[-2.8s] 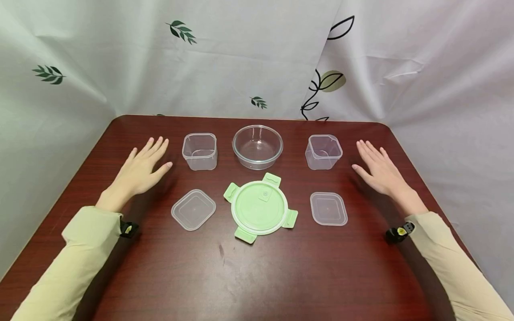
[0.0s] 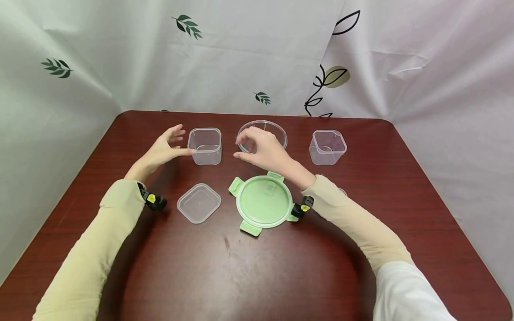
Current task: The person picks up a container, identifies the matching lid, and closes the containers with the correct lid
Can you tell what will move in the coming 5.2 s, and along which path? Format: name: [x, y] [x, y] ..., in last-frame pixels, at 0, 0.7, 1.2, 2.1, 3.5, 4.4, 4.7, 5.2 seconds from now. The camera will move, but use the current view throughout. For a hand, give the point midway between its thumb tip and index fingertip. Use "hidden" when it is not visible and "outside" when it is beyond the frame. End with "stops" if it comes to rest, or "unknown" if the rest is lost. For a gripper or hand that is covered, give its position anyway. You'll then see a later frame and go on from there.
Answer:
clear square plastic lid: [199, 203] [199, 203] [199, 203] [200, 203] [206, 200] [212, 185] [216, 171] [213, 153]
left hand: [181, 136] [186, 138] [189, 142] [194, 143] stops
right hand: [232, 150] [204, 168] [194, 183] [195, 191] [201, 188] [205, 173] [208, 162] [207, 147]

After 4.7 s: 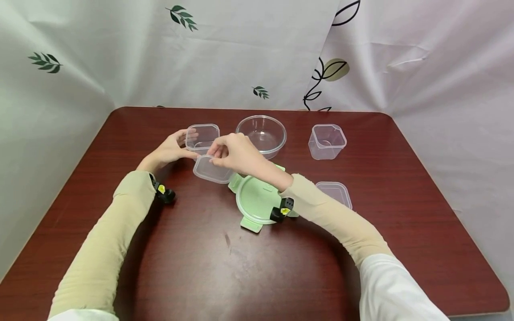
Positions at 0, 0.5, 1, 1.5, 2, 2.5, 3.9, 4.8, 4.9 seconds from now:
clear square plastic lid: [214, 169] [211, 150] [206, 137] [203, 136] stops
right hand: [205, 159] [204, 144] [202, 136] [194, 139] [191, 142] [192, 148] [184, 142] [184, 146] [184, 147]

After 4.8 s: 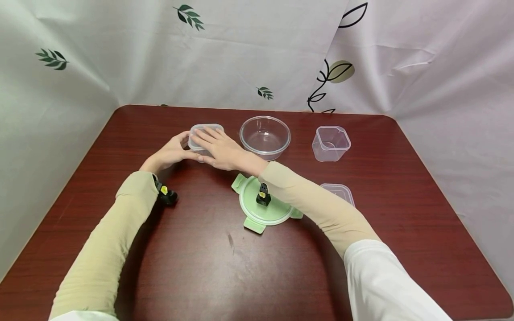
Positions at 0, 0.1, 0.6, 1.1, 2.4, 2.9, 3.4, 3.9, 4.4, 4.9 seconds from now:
left hand: [194, 143] [194, 142] [194, 143] [196, 143] [191, 143] [193, 154] [200, 171] [216, 175] [230, 178] [235, 178]
right hand: [189, 146] [189, 146] [189, 147] [192, 150] [191, 143] [202, 141] [222, 152] [248, 167] [278, 176] [292, 192]

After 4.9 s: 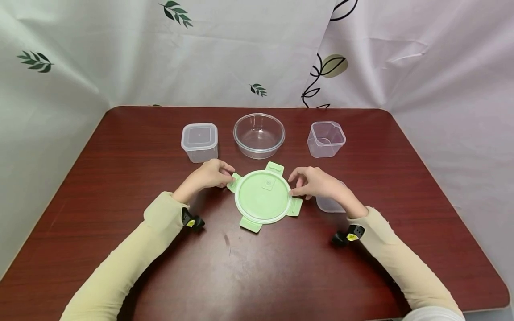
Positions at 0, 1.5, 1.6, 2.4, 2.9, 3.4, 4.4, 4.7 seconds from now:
round green lid with locking tabs: [263, 196] [267, 199] [269, 199] [271, 187] [272, 168] [274, 150] [270, 124] [269, 124]
left hand: [229, 177] [235, 182] [236, 182] [237, 173] [233, 160] [233, 146] [226, 123] [227, 125]
right hand: [287, 190] [297, 206] [299, 206] [304, 191] [306, 170] [310, 151] [306, 125] [302, 124]

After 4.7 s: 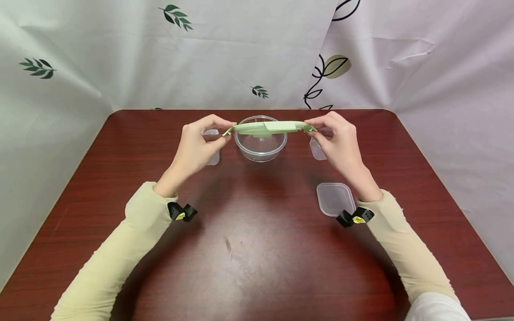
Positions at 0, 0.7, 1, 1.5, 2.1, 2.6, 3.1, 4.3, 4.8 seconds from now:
round green lid with locking tabs: [270, 128] [267, 128] [265, 129] [263, 129] [262, 134] [262, 134] [261, 135] [266, 150] [266, 150]
round glass bowl: [261, 140] [261, 140] [261, 140] [261, 140] [261, 140] [261, 140] [263, 143] [269, 159] [269, 159]
left hand: [227, 128] [227, 136] [228, 137] [231, 139] [232, 144] [232, 148] [236, 145] [259, 164] [267, 155]
right hand: [304, 126] [301, 122] [297, 123] [293, 123] [286, 128] [284, 126] [282, 125] [276, 132] [274, 128]

